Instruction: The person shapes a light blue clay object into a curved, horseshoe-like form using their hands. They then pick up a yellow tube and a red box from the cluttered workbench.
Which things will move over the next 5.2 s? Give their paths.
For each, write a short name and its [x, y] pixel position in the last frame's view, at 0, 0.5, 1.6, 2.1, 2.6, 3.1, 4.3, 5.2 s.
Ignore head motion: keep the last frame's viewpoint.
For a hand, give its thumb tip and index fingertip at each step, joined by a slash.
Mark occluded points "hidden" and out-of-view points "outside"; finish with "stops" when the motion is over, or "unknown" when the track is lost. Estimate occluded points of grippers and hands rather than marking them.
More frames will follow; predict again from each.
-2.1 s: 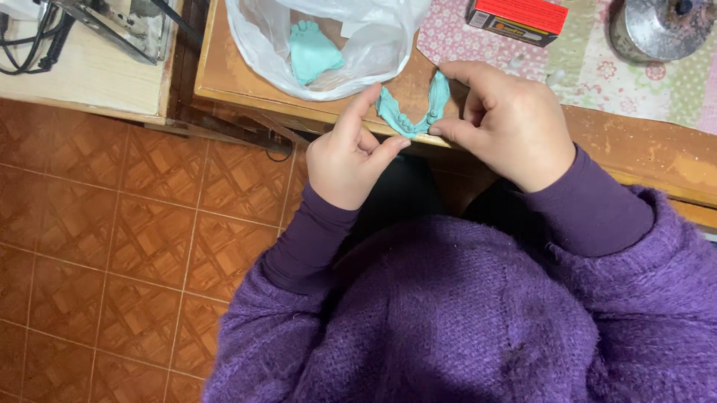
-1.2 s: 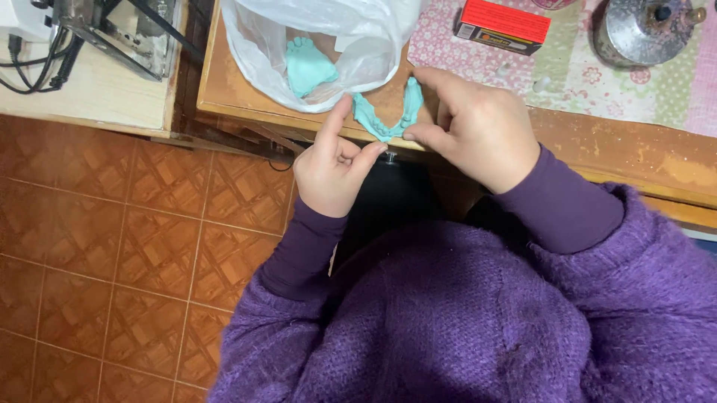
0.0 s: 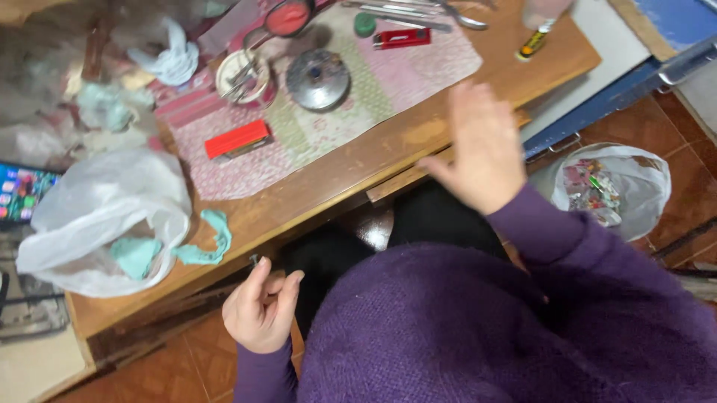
yellow glue tube: [533, 43] [533, 43] [576, 91] [507, 116] [498, 135] [444, 181] [416, 200] [331, 253]
translucent glue nozzle: hidden hidden hidden hidden hidden [403, 174] [393, 189] [379, 209]
left hand: [294, 272]/[263, 259] [330, 168]/[312, 145] [380, 151]/[377, 128] [339, 146]/[335, 130] [323, 128]/[321, 122] [395, 169]/[399, 164] [402, 195]/[389, 178] [373, 224]/[362, 205]
right hand: [425, 157]/[461, 87] [611, 70]/[631, 41] [512, 128]/[517, 112] [495, 129]/[495, 106] [446, 149]/[435, 132] [417, 178]/[407, 151] [410, 189]/[392, 191] [403, 208]/[391, 203]

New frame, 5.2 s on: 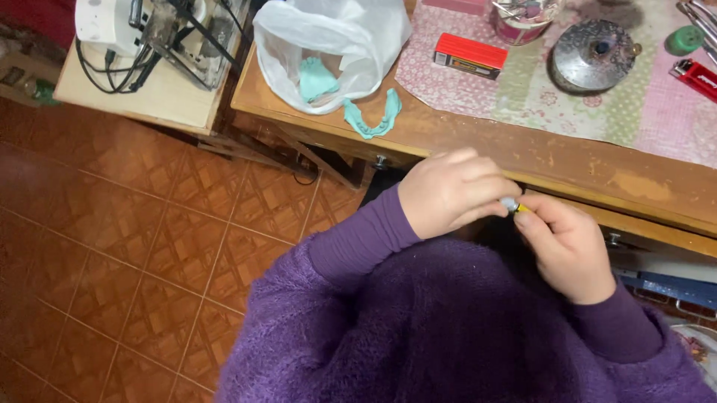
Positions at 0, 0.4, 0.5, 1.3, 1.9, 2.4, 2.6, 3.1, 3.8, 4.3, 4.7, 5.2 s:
yellow glue tube: [522, 209] [516, 216] [523, 222] [510, 220] [517, 207] [534, 239] [582, 200] [619, 203] [579, 208] [580, 216] [646, 207] hidden
red cardboard box: [469, 56] [469, 56] [469, 56] [469, 56] [469, 56] [469, 56] [469, 56] [469, 56] [469, 56] [469, 56] [539, 103] [618, 188]
translucent glue nozzle: [507, 204] [505, 207] [505, 208] [500, 214] [509, 201] [560, 186] [580, 181] [593, 182] [576, 201] [578, 206] [667, 211] hidden
small translucent glue cap: hidden hidden hidden hidden hidden hidden hidden [562, 159] [574, 192] [576, 193] [687, 214] hidden
left hand: [506, 212]/[511, 190] [501, 208]/[479, 223] [502, 215]/[484, 216] [509, 221]/[485, 214] [510, 200]/[496, 210] [557, 232]/[548, 217] [543, 128]/[575, 100] [557, 154]/[562, 150] [582, 195]/[589, 189] [500, 85]/[538, 30] [524, 113]/[552, 81] [586, 208]/[609, 169]
right hand: [521, 219]/[512, 206] [511, 217]/[519, 196] [514, 226]/[515, 209] [510, 223]/[497, 226] [506, 213]/[519, 185] [547, 224]/[523, 257] [593, 205]/[559, 198] [593, 200]/[614, 177] [590, 212]/[569, 199] [579, 225]/[580, 200] [647, 218]/[652, 196] [679, 219]/[676, 165]

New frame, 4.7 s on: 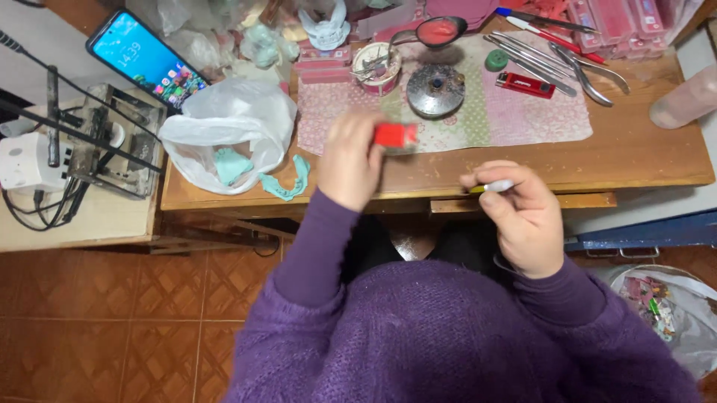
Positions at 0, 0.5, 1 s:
red cardboard box: [389, 135] [454, 182] [470, 1]
left hand: [383, 146]/[387, 118] [448, 204]/[448, 169] [372, 204]/[365, 184]
right hand: [483, 197]/[480, 179] [479, 195]/[466, 156] [490, 29]/outside

